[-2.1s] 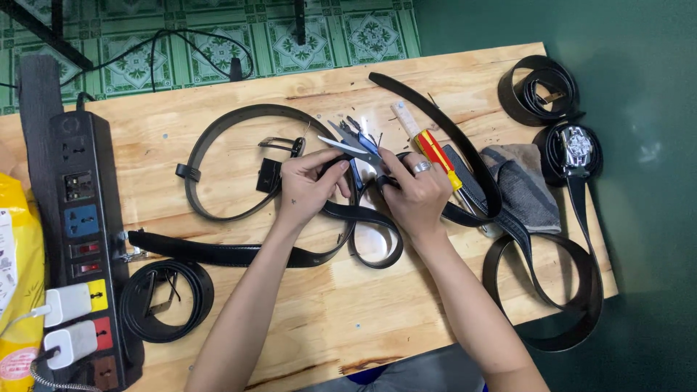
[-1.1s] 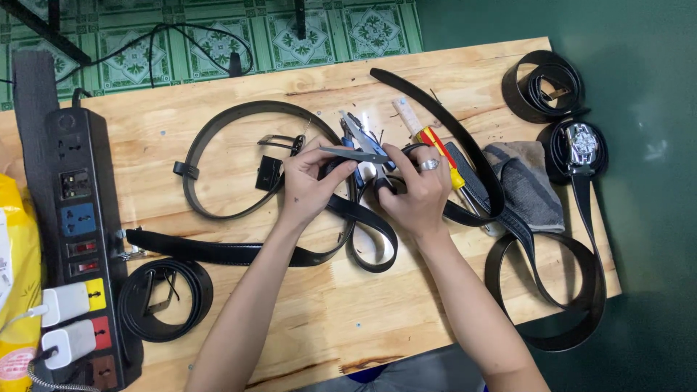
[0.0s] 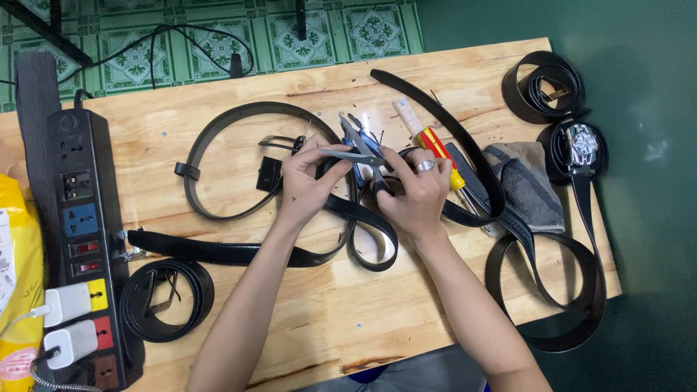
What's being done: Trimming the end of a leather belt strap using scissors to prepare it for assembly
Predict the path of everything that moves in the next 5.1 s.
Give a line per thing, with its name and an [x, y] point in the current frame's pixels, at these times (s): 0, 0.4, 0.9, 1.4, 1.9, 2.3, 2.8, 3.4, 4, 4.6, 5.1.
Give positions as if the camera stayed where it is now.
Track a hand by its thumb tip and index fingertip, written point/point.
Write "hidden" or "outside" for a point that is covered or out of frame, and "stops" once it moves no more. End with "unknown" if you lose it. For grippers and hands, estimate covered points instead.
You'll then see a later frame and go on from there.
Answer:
black-handled scissors: [377, 161] [375, 161] [371, 162] [370, 161] [377, 156] [387, 151] [377, 161] [375, 161] [374, 158] stops
left hand: [354, 162]/[350, 147] [356, 163]/[356, 149] [354, 162]/[354, 147] [351, 160]/[351, 147] [348, 157]/[346, 145] [341, 151]/[341, 134] [344, 156]/[348, 142] [351, 162]/[353, 146] [349, 163]/[356, 151] [345, 158]/[350, 143] [341, 159]/[346, 145]
right hand: [391, 183]/[381, 150] [386, 186]/[381, 149] [390, 186]/[379, 152] [392, 183]/[377, 156] [394, 174]/[385, 151] [385, 162]/[393, 142] [374, 172]/[381, 150] [389, 185]/[380, 149] [390, 183]/[380, 148] stops

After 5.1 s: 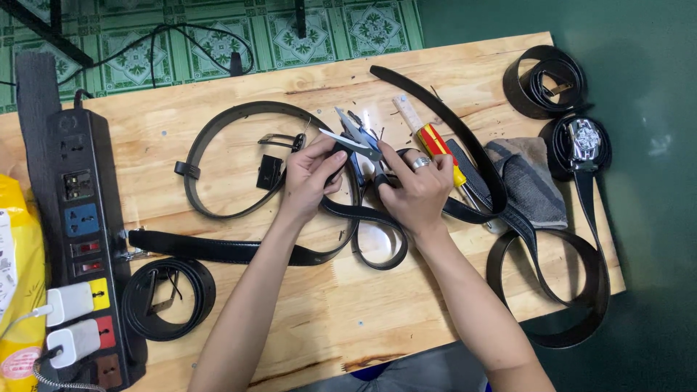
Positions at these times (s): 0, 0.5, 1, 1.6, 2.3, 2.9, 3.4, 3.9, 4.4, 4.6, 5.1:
black-handled scissors: [371, 154] [372, 153] [376, 161] [378, 162] [379, 160] [375, 159] [390, 151] [389, 150] [387, 150] [384, 151] [381, 153]
left hand: [341, 156]/[346, 142] [341, 155]/[346, 142] [350, 157]/[357, 146] [355, 163]/[359, 146] [353, 164]/[355, 144] [352, 164]/[354, 144] [343, 153]/[347, 141] [337, 150]/[347, 139] [339, 151]/[350, 130] [336, 149]/[349, 126] [344, 156]/[343, 123]
right hand: [393, 176]/[378, 146] [392, 175]/[381, 148] [395, 178]/[385, 146] [397, 177]/[388, 146] [396, 178]/[386, 144] [395, 176]/[381, 146] [391, 162]/[398, 140] [380, 160]/[391, 143] stops

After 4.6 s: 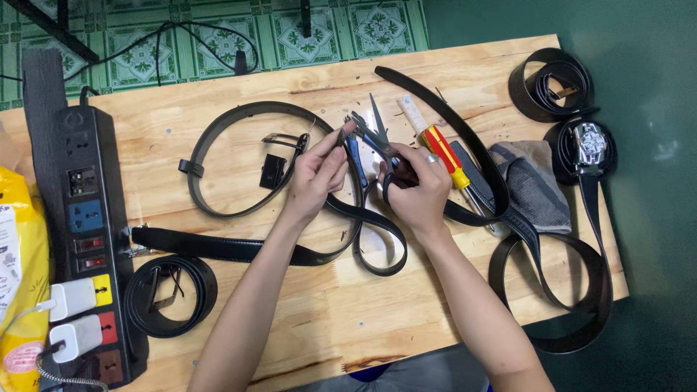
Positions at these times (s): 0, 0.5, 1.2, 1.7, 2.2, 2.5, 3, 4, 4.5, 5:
black-handled scissors: [388, 152] [385, 155] [372, 160] [403, 148] [394, 151] [392, 151] [391, 152] [389, 153] stops
left hand: [340, 150]/[353, 127] [348, 157]/[347, 124] [319, 140]/[322, 116] [318, 137]/[338, 121] [320, 137]/[342, 128] [318, 137]/[339, 125] [327, 141]/[345, 131] [333, 145]/[351, 135] [345, 151]/[363, 153] [344, 150]/[352, 144]
right hand: [381, 164]/[391, 148] [383, 165]/[391, 147] [393, 182]/[379, 153] [412, 168]/[413, 136] [406, 159]/[402, 141] [408, 157]/[401, 140] [405, 161]/[398, 143] [404, 161]/[396, 145] [399, 173]/[390, 146] [401, 170]/[394, 144]

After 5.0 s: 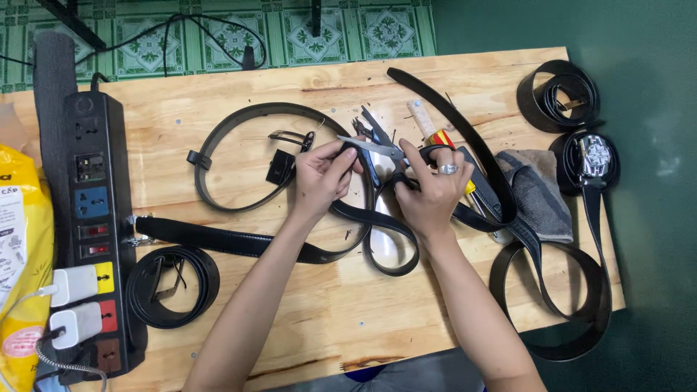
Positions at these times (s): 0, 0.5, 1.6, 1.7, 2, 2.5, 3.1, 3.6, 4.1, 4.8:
left hand: [355, 149]/[362, 143] [356, 148]/[367, 151] [364, 161]/[361, 139] [364, 160]/[361, 138] [362, 160]/[361, 139] [358, 161]/[360, 146] [364, 163]/[367, 144] [369, 163]/[372, 148] [368, 160]/[370, 146] [364, 160]/[365, 140]

